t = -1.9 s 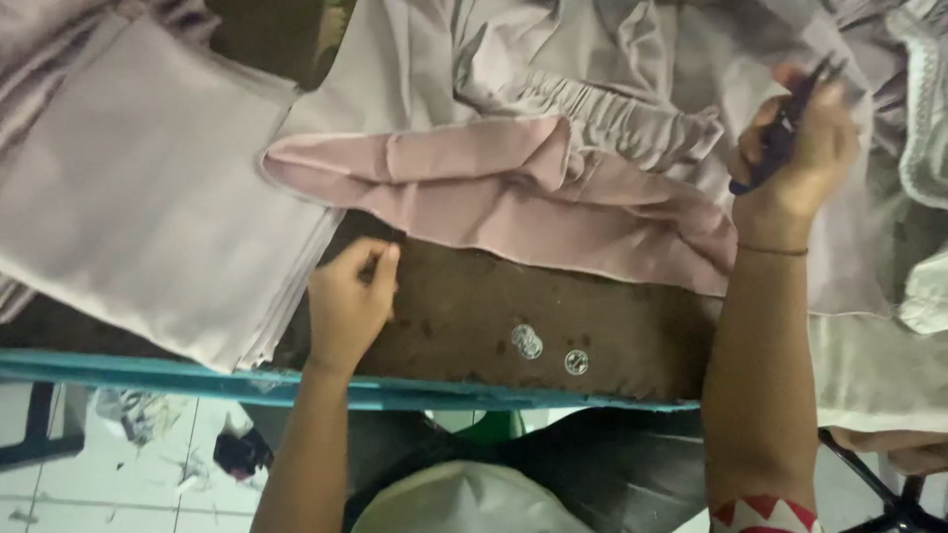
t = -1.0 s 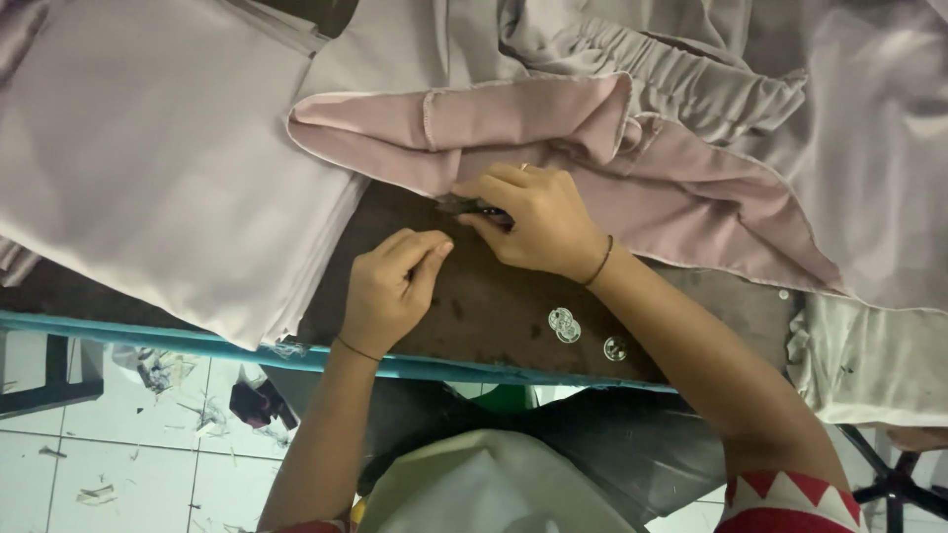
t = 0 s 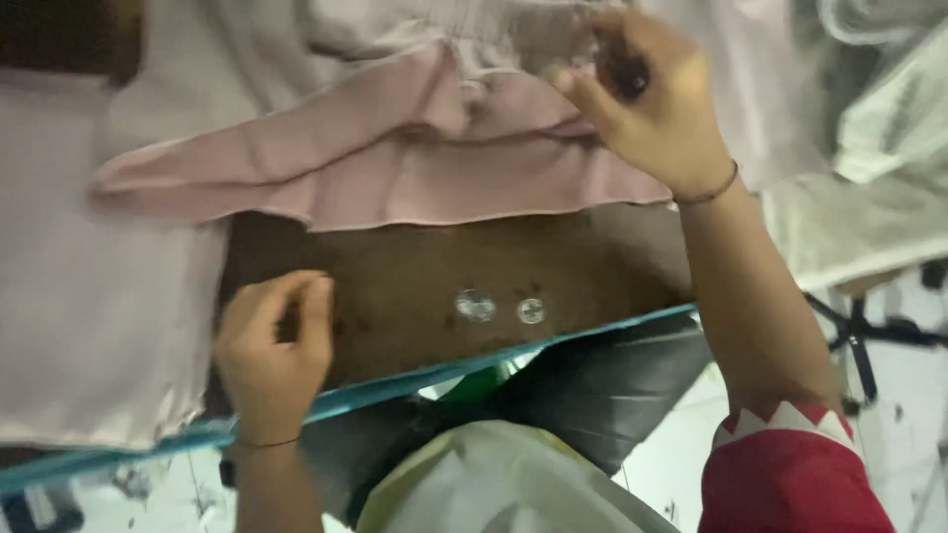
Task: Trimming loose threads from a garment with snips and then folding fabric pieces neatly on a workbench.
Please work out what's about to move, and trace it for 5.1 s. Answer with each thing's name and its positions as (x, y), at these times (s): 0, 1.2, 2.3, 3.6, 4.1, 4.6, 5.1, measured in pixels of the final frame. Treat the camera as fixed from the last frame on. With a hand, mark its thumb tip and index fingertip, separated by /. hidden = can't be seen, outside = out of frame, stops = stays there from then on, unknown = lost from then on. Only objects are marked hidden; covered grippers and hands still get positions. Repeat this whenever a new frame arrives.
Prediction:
dark thread snips: (619, 62) (818, 33) (772, 33) (814, 50) (831, 30) (778, 27) (789, 16)
mauve-pink garment with elastic cuff: (481, 67) (467, 87) (466, 98) (474, 89) (465, 90) (483, 83) (486, 78)
left hand: (318, 284)/(319, 282) (708, 55)/(698, 44) (681, 40)/(634, 56) (694, 63)/(667, 60) (668, 34)/(641, 35) (709, 27)/(668, 33) (717, 33)/(683, 36)
right hand: (559, 68)/(577, 36) (777, 50)/(804, 31) (748, 40)/(771, 11) (747, 50)/(754, 35) (787, 37)/outside (774, 50)/(793, 15) (802, 29)/(807, 7)

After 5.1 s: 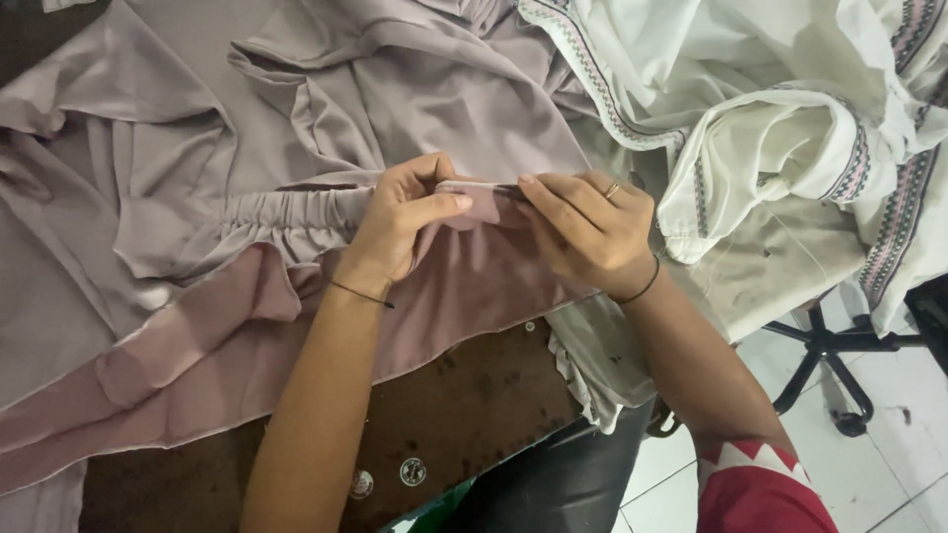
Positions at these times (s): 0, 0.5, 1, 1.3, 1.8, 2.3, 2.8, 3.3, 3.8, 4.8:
dark thread snips: (514, 192) (591, 163) (602, 188) (599, 175) (613, 167) (634, 171) (638, 182) (685, 165) (659, 151) (597, 229)
mauve-pink garment with elastic cuff: (314, 261) (304, 259) (295, 205) (263, 210) (287, 263) (332, 233) (319, 239) (334, 245) (330, 239) (326, 240)
left hand: (473, 206)/(450, 211) (465, 202)/(443, 202) (428, 232)/(418, 212) (392, 236)/(394, 212) (330, 232)/(341, 228) (314, 179)/(311, 139) (561, 292)/(574, 292) (583, 249)/(622, 258) (522, 264)/(542, 245) (473, 288)/(482, 278)
right hand: (530, 198)/(522, 185) (585, 160)/(595, 132) (545, 177)/(552, 174) (559, 163)/(564, 163) (568, 143)/(575, 146) (595, 186)/(608, 185) (615, 200)/(644, 202) (636, 181)/(630, 145) (620, 181)/(615, 138) (574, 256)/(562, 224)

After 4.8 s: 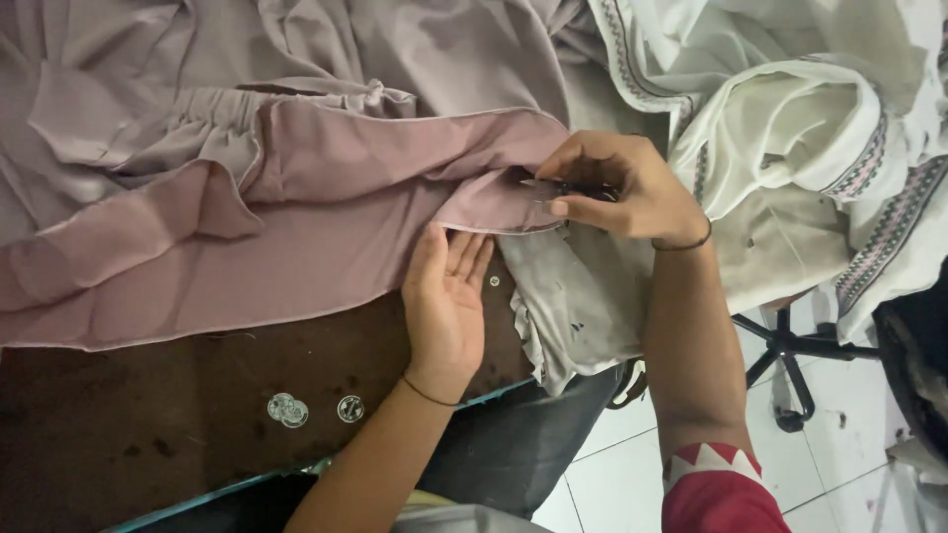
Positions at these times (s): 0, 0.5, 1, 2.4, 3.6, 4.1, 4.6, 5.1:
dark thread snips: (575, 187) (547, 210) (540, 227) (539, 229) (565, 230) (580, 220) (533, 239) (529, 242)
left hand: (434, 230)/(446, 222) (463, 235)/(468, 222) (483, 246)/(478, 233) (482, 246)/(479, 243) (487, 246)/(483, 231) (459, 244)/(466, 240) stops
right hand: (545, 211)/(539, 176) (516, 227)/(514, 203) (512, 247)/(506, 218) (515, 246)/(513, 222) (534, 246)/(529, 221) (540, 246)/(534, 208) (503, 260)/(506, 227) (504, 253)/(502, 230)

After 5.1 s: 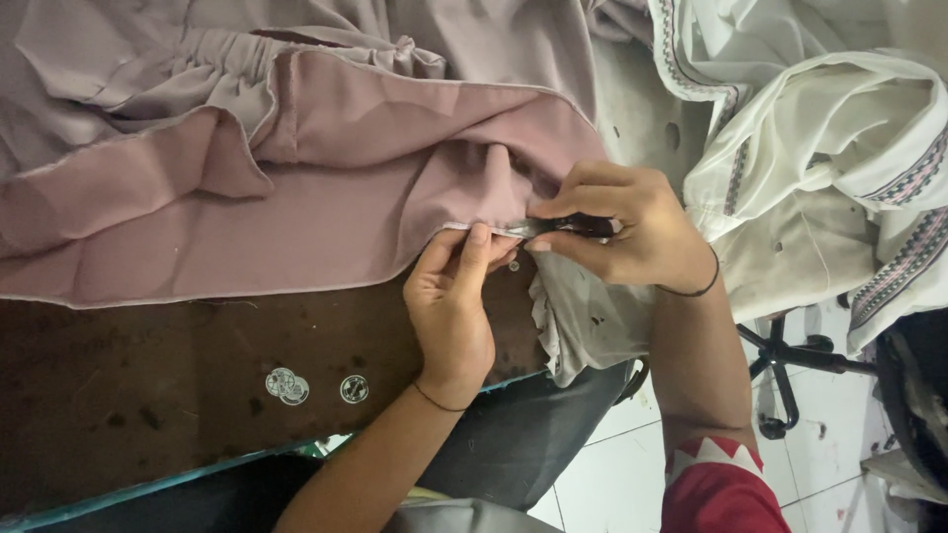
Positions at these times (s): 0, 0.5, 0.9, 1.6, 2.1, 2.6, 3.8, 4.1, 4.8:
dark thread snips: (563, 227) (564, 227) (560, 226) (564, 232) (598, 225) (567, 188) (506, 246) (508, 251) (535, 244)
left hand: (484, 228)/(490, 224) (480, 231)/(494, 231) (480, 236)/(490, 234) (495, 235)/(507, 232) (470, 222)/(480, 212) (424, 232)/(441, 232) (436, 242)/(434, 228) (449, 249)/(446, 237) (440, 250)/(438, 239)
right hand: (535, 237)/(535, 212) (532, 239)/(532, 211) (525, 240)/(533, 203) (532, 235)/(542, 221) (546, 237)/(551, 218) (545, 186)/(523, 179) (473, 273)/(473, 237) (472, 273)/(475, 238) (493, 266)/(494, 225)

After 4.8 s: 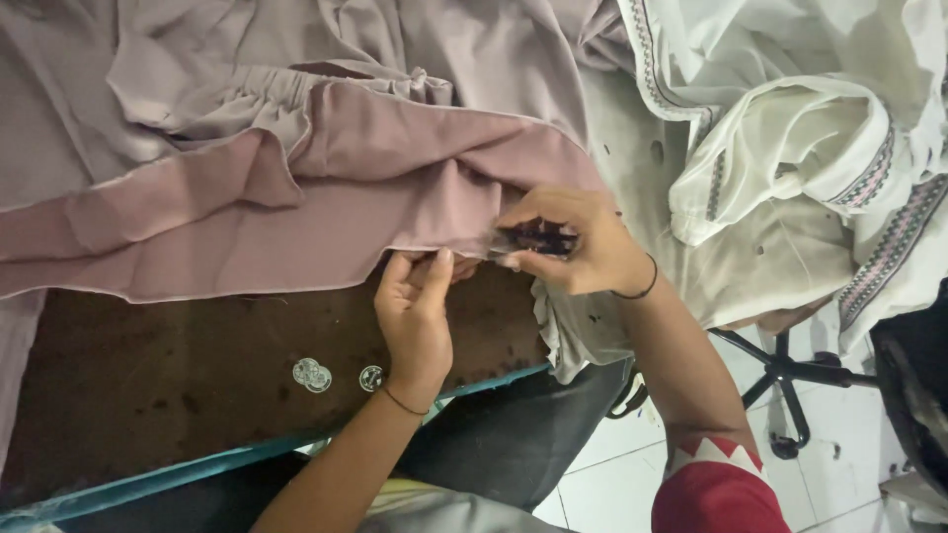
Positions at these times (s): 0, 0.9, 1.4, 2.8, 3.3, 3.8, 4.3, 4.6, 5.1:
dark thread snips: (533, 240) (522, 248) (518, 250) (536, 246) (515, 252) (516, 253) (514, 254) (521, 252) (522, 254)
left hand: (450, 248)/(448, 239) (436, 245)/(439, 240) (437, 248)/(439, 241) (434, 251)/(438, 241) (424, 251)/(427, 233) stops
right hand: (497, 259)/(498, 223) (489, 263)/(493, 238) (485, 271)/(487, 239) (497, 268)/(497, 231) (490, 270)/(489, 239) (495, 264)/(499, 244) stops

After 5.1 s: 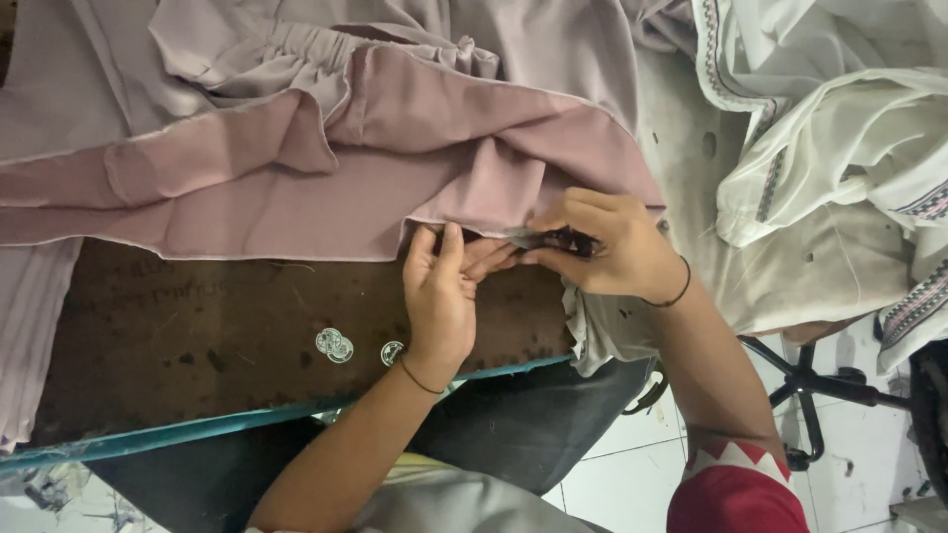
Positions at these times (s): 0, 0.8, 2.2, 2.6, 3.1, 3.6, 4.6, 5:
dark thread snips: (557, 240) (571, 237) (490, 328) (487, 264) (505, 315) (491, 273) (482, 271) (489, 268)
mauve-pink garment with elastic cuff: (358, 93) (354, 95) (337, 97) stops
left hand: (453, 225)/(457, 207) (443, 227)/(446, 220) (405, 220)/(437, 233) (408, 225)/(435, 239) (406, 224)/(432, 237) (404, 227)/(437, 236) (410, 235)/(439, 240) (405, 234)/(431, 238)
right hand: (527, 253)/(535, 231) (531, 237)/(533, 222) (455, 301)/(456, 324) (445, 242)/(452, 228) (474, 286)/(477, 268) (473, 256)/(460, 233) (471, 272)/(466, 247) (471, 263)/(468, 237)

